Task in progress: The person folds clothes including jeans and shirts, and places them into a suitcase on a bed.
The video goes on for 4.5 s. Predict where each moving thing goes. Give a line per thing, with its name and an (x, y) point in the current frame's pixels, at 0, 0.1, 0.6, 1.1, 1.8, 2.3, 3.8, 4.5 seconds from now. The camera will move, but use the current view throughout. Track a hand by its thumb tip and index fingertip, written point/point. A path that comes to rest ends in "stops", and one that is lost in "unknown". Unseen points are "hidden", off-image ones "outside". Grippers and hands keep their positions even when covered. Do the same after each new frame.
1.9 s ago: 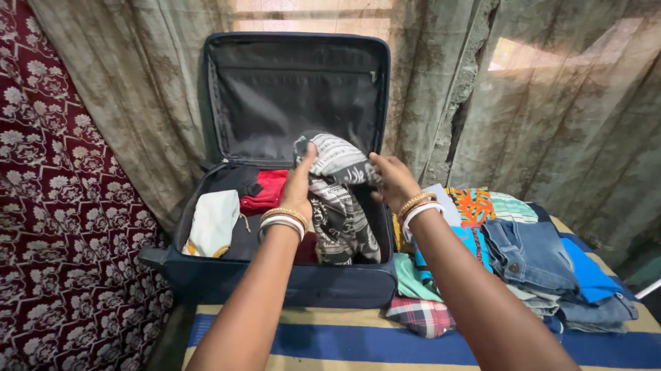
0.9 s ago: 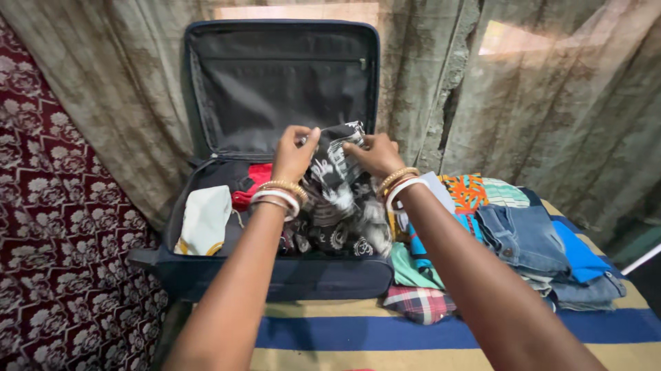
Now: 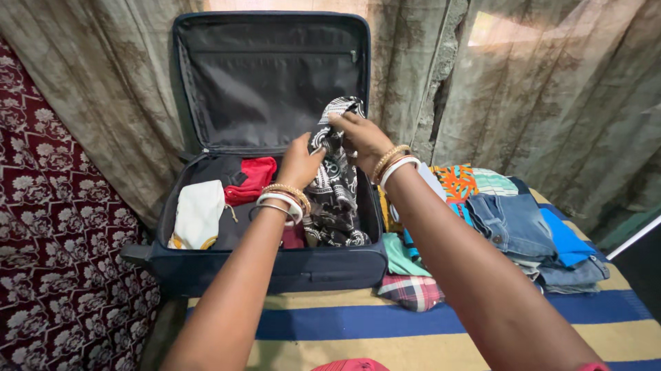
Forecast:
black and white printed shirt: (335, 180) (333, 180) (330, 170) (342, 192) (325, 187) (330, 194) (330, 165) (330, 183)
left hand: (324, 149)/(319, 139) (328, 151)/(329, 141) (263, 122)/(260, 123) (340, 183)/(320, 143) (294, 110)/(293, 115) (313, 165)/(294, 137) (280, 124)/(282, 127) (300, 116)/(306, 118)
right hand: (333, 119)/(337, 121) (327, 131)/(331, 122) (379, 134)/(376, 130) (361, 125)/(354, 121) (333, 146)/(333, 138) (347, 116)/(347, 118) (377, 100)/(379, 108) (316, 132)/(322, 113)

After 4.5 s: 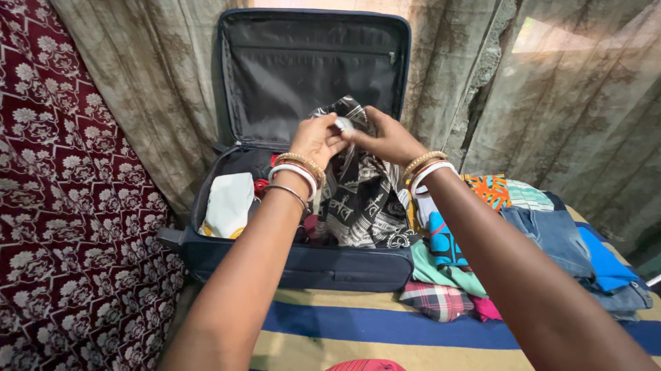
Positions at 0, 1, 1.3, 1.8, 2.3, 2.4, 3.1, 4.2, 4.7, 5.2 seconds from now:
black and white printed shirt: (360, 183) (350, 131) (343, 136) (347, 147) (340, 147) (342, 144) (349, 154) (356, 156) (348, 146) (339, 123)
left hand: (335, 115)/(341, 117) (321, 33)/(314, 18) (348, 60)/(340, 49) (330, 65)/(328, 59) (317, 65)/(313, 61) (312, 66)/(307, 64) (295, 109)/(299, 96) (301, 119)/(305, 109) (290, 108)/(291, 101) (270, 43)/(275, 36)
right hand: (352, 132)/(358, 113) (382, 50)/(374, 30) (369, 38)/(364, 33) (391, 103)/(395, 94) (372, 124)/(372, 122) (383, 111)/(383, 109) (394, 109)/(387, 75) (386, 122)/(382, 111) (385, 118)/(371, 87) (386, 59)/(387, 23)

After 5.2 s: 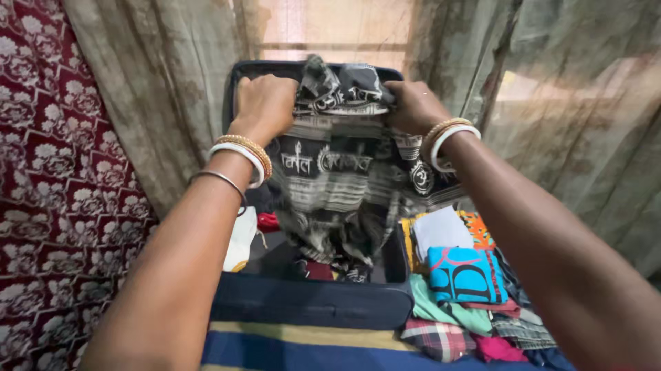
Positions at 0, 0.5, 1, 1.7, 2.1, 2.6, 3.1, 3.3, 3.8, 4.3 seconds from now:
black and white printed shirt: (339, 167) (349, 182) (345, 178) (344, 191) (345, 184) (351, 202) (354, 195) (361, 192) (340, 187) (354, 184)
left hand: (280, 97)/(285, 92) (294, 158)/(284, 141) (291, 131)/(285, 125) (307, 133)/(297, 140) (299, 114)/(279, 120) (308, 127)/(311, 138) (353, 141)/(355, 143) (352, 163)/(343, 149) (309, 123)/(310, 124) (312, 119)/(329, 126)
right hand: (382, 112)/(382, 83) (379, 149)/(388, 120) (393, 135)/(383, 107) (379, 154)/(375, 139) (387, 148)/(393, 141) (379, 130)/(389, 143) (366, 143)/(359, 127) (378, 134)/(369, 125) (370, 135)/(364, 135) (372, 125)/(375, 134)

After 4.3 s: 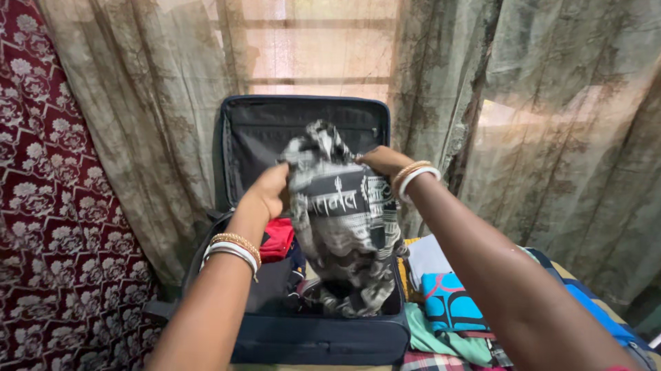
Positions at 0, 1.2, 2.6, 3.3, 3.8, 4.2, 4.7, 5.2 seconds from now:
black and white printed shirt: (343, 216) (337, 197) (334, 204) (338, 217) (351, 213) (340, 217) (334, 203) (344, 217)
left hand: (299, 155)/(316, 162) (284, 126)/(298, 132) (279, 115)/(314, 124) (299, 124)/(323, 143) (322, 172)/(302, 156) (294, 144)/(300, 164) (265, 127)/(279, 141) (295, 130)/(316, 142)
right hand: (358, 158)/(362, 166) (381, 127)/(377, 132) (363, 155)/(357, 161) (390, 131)/(369, 144) (393, 123)/(372, 135) (363, 151)/(361, 147) (386, 150)/(379, 152) (363, 153)/(356, 154)

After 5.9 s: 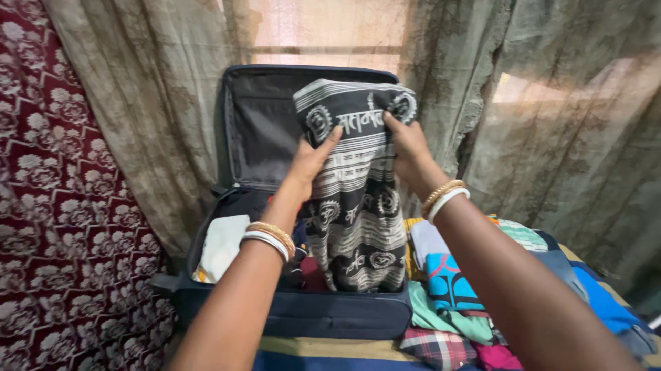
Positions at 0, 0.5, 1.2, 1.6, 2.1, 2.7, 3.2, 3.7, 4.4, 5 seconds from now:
black and white printed shirt: (356, 185) (347, 191) (330, 174) (344, 188) (353, 189) (346, 194) (350, 194) (353, 214) (360, 221) (353, 208)
left hand: (335, 131)/(326, 134) (297, 122)/(312, 134) (288, 110)/(286, 116) (312, 126)/(319, 140) (328, 131)/(321, 146) (321, 126)/(334, 136) (340, 159)/(328, 158) (343, 160)/(348, 169) (345, 196)/(328, 158) (322, 149)/(326, 157)
right hand: (386, 113)/(387, 116) (386, 131)/(392, 130) (359, 156)/(356, 152) (371, 142)/(378, 129) (360, 132)/(364, 128) (344, 135)/(345, 139) (361, 132)/(360, 136) (348, 150)/(366, 116) (357, 196)/(349, 176) (347, 164)/(344, 160)

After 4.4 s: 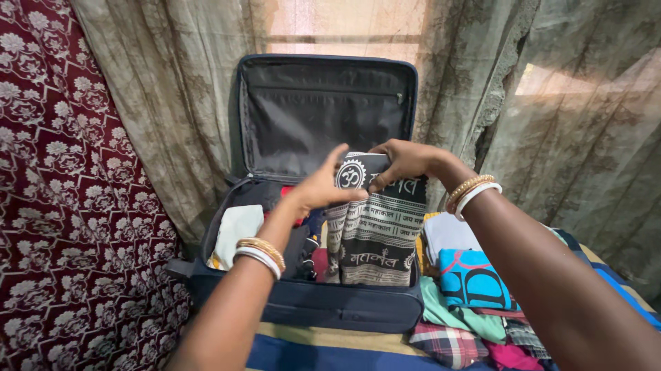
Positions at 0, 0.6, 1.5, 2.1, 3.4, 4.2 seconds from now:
black and white printed shirt: (377, 216) (370, 202) (368, 190) (361, 197) (350, 157) (362, 179)
left hand: (362, 191)/(345, 150) (340, 142)/(344, 149) (321, 149)/(325, 149) (327, 148)/(331, 153) (332, 139)/(316, 146) (348, 165)/(341, 161)
right hand: (375, 191)/(367, 170) (366, 158)/(362, 153) (382, 136)/(398, 119) (367, 142)/(363, 143) (402, 174)/(354, 171) (379, 165)/(357, 164)

